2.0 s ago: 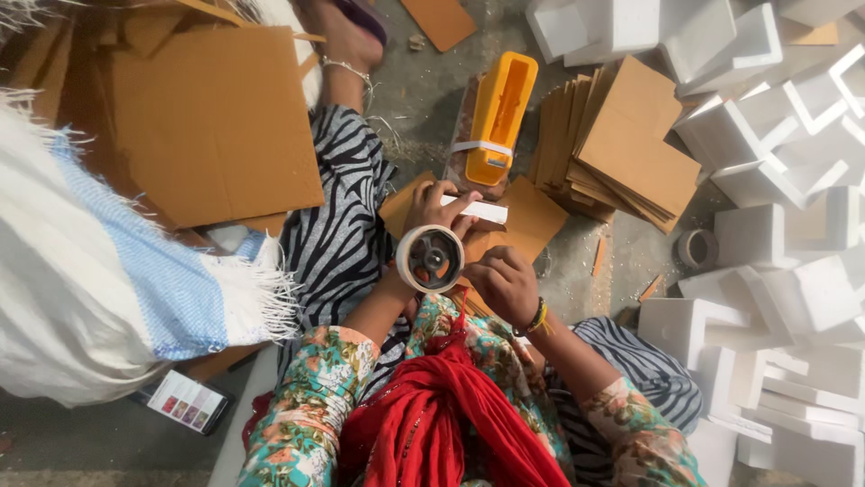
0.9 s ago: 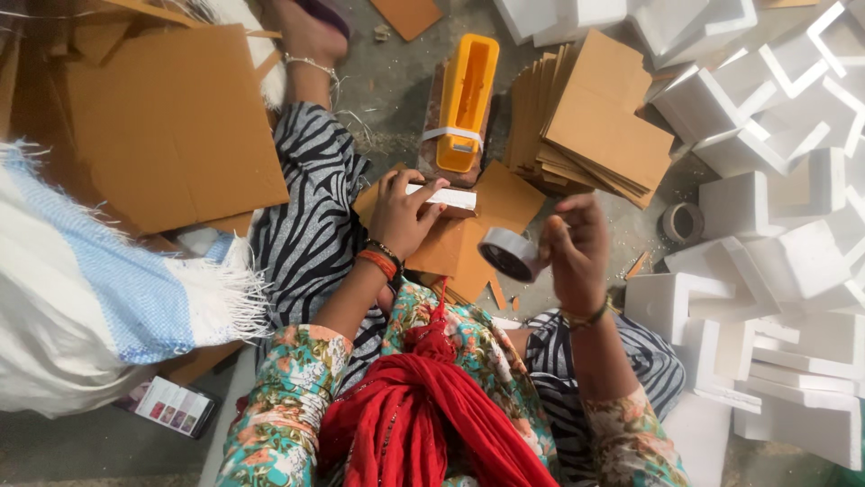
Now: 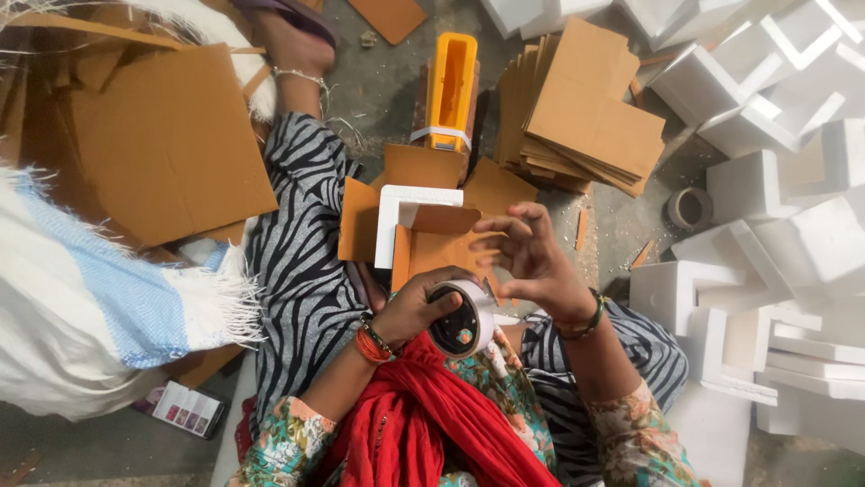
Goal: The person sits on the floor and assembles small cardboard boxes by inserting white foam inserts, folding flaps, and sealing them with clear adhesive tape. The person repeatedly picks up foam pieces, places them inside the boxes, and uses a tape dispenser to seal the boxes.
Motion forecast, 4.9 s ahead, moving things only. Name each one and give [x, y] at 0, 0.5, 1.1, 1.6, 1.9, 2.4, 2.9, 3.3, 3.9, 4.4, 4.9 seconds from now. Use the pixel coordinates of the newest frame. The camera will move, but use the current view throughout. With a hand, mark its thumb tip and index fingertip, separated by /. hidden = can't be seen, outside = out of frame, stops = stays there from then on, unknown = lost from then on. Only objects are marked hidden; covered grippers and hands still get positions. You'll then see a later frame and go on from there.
roll of clear tape: [459, 319] [449, 315] [466, 347] [468, 346] [465, 345] [444, 325] [429, 480] [452, 470] [368, 257] [445, 292] [446, 265]
left hand: [460, 298]/[475, 284] [450, 289]/[462, 279] [475, 348]/[488, 326] [486, 335]/[490, 332] [479, 367]/[485, 349] [472, 336]/[462, 311] [420, 340]/[400, 321] [395, 281]/[380, 270] [344, 221]/[357, 227] [441, 269]/[450, 275] [466, 266]/[458, 246]
right hand: [504, 293]/[510, 209] [479, 303]/[481, 289] [514, 250]/[517, 248] [501, 295]/[508, 281] [533, 279]/[538, 270] [631, 361]/[607, 366] outside outside [757, 409]/[737, 416] [552, 238]/[552, 225] [482, 295]/[485, 253]

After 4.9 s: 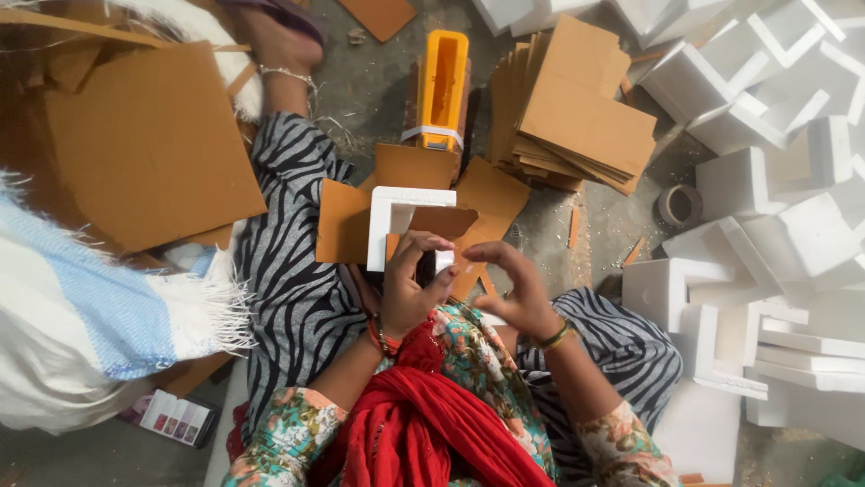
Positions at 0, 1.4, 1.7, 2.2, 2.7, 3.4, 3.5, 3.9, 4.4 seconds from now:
roll of clear tape: [437, 268] [432, 72] stops
white foam corner piece: [389, 200] [389, 200] [389, 200] [389, 200] [425, 201] [424, 219] [424, 220] [428, 220] [431, 225]
brown cardboard inner liner: [439, 223] [439, 223] [439, 223] [439, 223] [436, 243] [440, 261] stops
left hand: [457, 268]/[448, 248] [448, 257]/[460, 250] [455, 264]/[462, 256] [459, 250]/[447, 229] [422, 194]/[427, 185] [422, 218]/[429, 212] [421, 217]/[427, 214] [421, 221]/[427, 210] [417, 226]/[434, 208]
right hand: [473, 296]/[475, 254] [445, 39]/[451, 44] [448, 60]/[450, 54] [442, 64]/[449, 65] [430, 102]/[433, 98] [434, 170]/[435, 163] [444, 169]/[446, 164] [541, 223]/[525, 219] [558, 222]/[562, 204]

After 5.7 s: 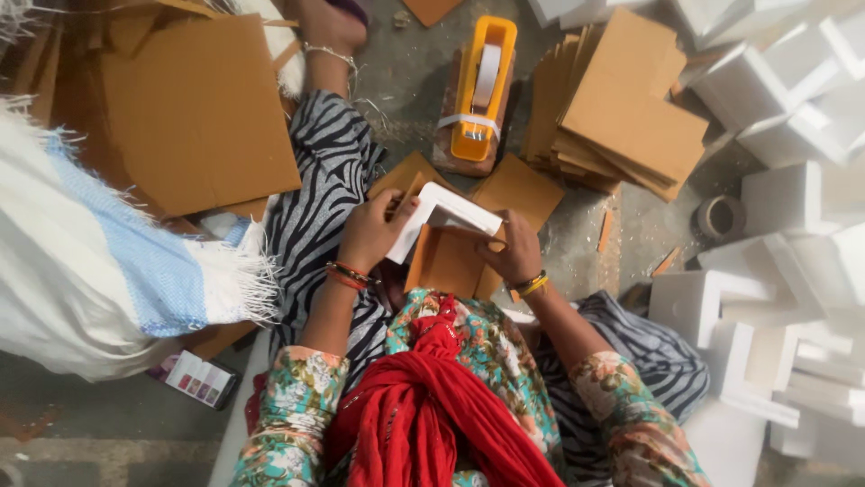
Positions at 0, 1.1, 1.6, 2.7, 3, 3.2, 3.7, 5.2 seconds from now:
white foam corner piece: [435, 203] [448, 194] [452, 191] [452, 183] [457, 175] [449, 178] [449, 174] [461, 185]
brown cardboard inner liner: [446, 257] [465, 200] [458, 201] [442, 217] [432, 224] [421, 223] [431, 221] [428, 227]
brown cardboard outer cover: [406, 198] [474, 167] [477, 168] [418, 202] hidden hidden hidden hidden
left hand: [417, 203]/[401, 194] [459, 223]/[431, 166] [441, 188]/[445, 171] [434, 205]/[430, 158] [453, 184]/[452, 163] [446, 184]/[446, 164] [447, 186]/[447, 162] [446, 196]/[449, 172]
right hand: [479, 241]/[495, 214] [439, 269]/[441, 237] [441, 268]/[444, 227] [490, 171]/[485, 173] [502, 153]/[487, 157] [494, 114]/[490, 121] [467, 200]/[476, 214] [466, 199]/[470, 177]

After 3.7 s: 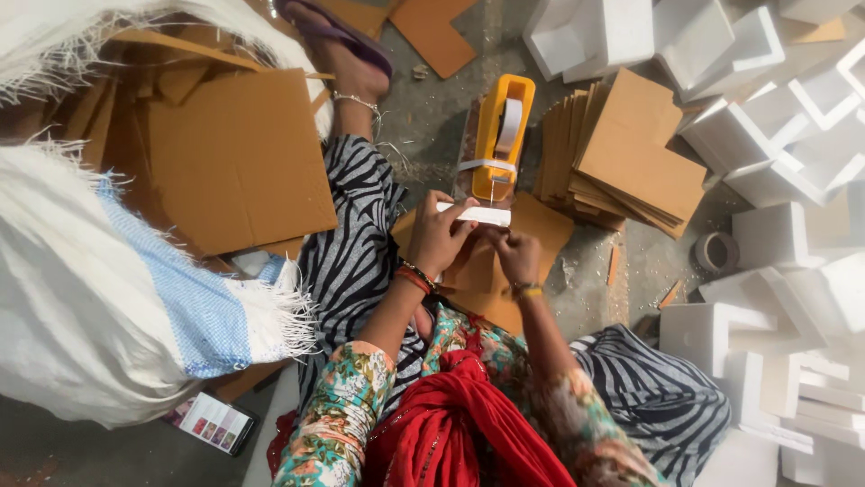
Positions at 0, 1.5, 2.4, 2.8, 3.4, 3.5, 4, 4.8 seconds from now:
white foam corner piece: [476, 214] [487, 223] [487, 220] [490, 233] [453, 213] [477, 217] stops
left hand: [474, 225]/[474, 202] [475, 235]/[476, 212] [476, 232]/[485, 206] [476, 238]/[493, 222] [457, 218]/[449, 198] [471, 228]/[475, 201] [474, 225]/[483, 205] [466, 228]/[486, 209]
right hand: [486, 236]/[495, 249] [491, 237]/[493, 215] [486, 228]/[488, 202] [494, 221]/[485, 222] [490, 236]/[493, 208] [485, 238]/[487, 212] [505, 200]/[505, 215] [492, 205]/[491, 210]

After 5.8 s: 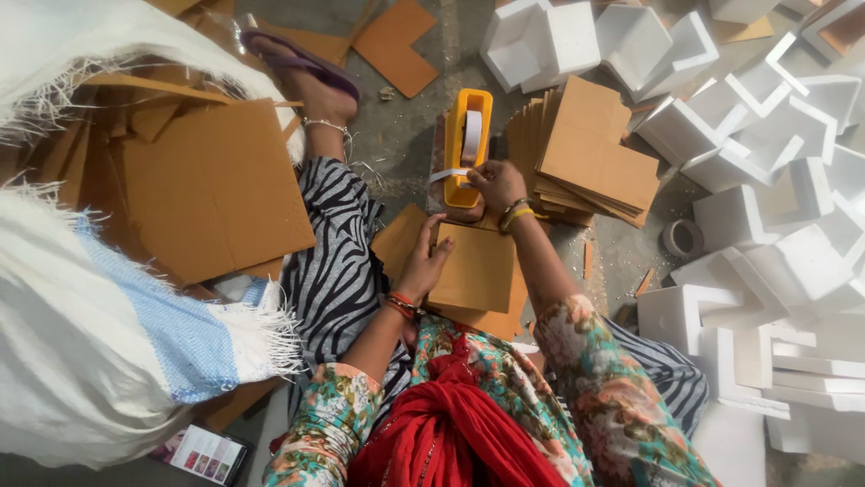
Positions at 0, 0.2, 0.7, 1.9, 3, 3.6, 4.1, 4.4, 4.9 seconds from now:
white foam corner piece: [568, 42] [568, 42] [568, 42] [568, 42] outside [398, 41] [363, 21] [364, 24] [465, 151]
left hand: [450, 241]/[442, 218] [455, 234]/[447, 214] [471, 246]/[449, 217] [461, 277]/[457, 262] [459, 307]/[463, 281] [460, 308]/[462, 283] [465, 303]/[464, 282] [463, 304]/[467, 283] [460, 294]/[469, 281]
right hand: [470, 171]/[476, 172] [472, 222]/[474, 220] [472, 197]/[485, 202] [681, 29]/[696, 4] outside [462, 75]/outside [368, 53]/[367, 38] [390, 30]/[386, 18] [534, 149]/[546, 127]

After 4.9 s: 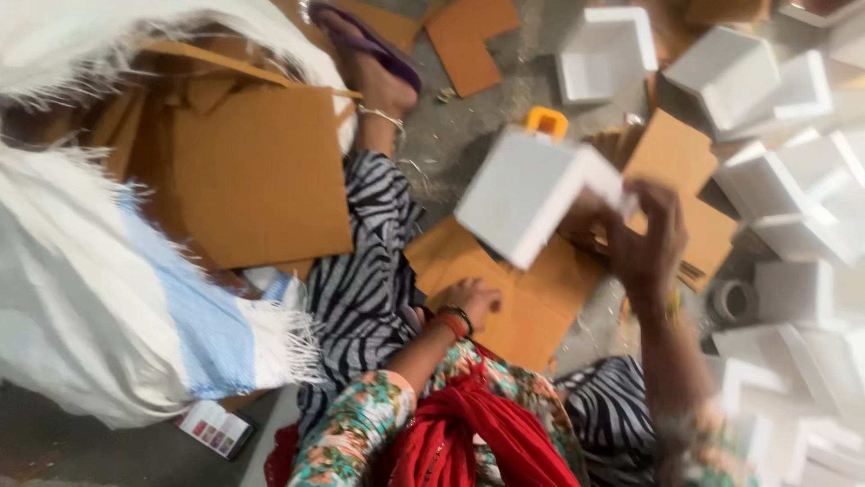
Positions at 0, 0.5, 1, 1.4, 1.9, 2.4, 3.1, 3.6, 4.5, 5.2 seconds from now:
white foam corner piece: [534, 193] [546, 319] [518, 312] [522, 310] [505, 306] [518, 275] [529, 293] [507, 285] [496, 231] [507, 239]
L-shaped brown cardboard liner: hidden [675, 197] [675, 197] [677, 190] [579, 269] [505, 329] [521, 323] [499, 314] [494, 280] [493, 279]
brown cardboard outer cover: [503, 308] [475, 285] [467, 314] hidden hidden hidden hidden hidden [436, 229] [434, 235]
left hand: [481, 316]/[494, 305] [462, 277]/[449, 244] [508, 286]/[513, 251] [498, 295]/[521, 252] [494, 285]/[507, 240] [507, 279]/[515, 241] [504, 293]/[525, 249] [477, 288]/[501, 237] [502, 243]/[500, 218] [475, 241]/[504, 226]
right hand: [608, 204]/[630, 186] [586, 321]/[584, 293] [551, 323]/[556, 290] [607, 219]/[667, 167] [580, 319]/[569, 291] [514, 368]/[499, 334] [509, 372]/[509, 355] [576, 281]/[551, 273] [534, 236]/[537, 257] [519, 217]/[519, 226]

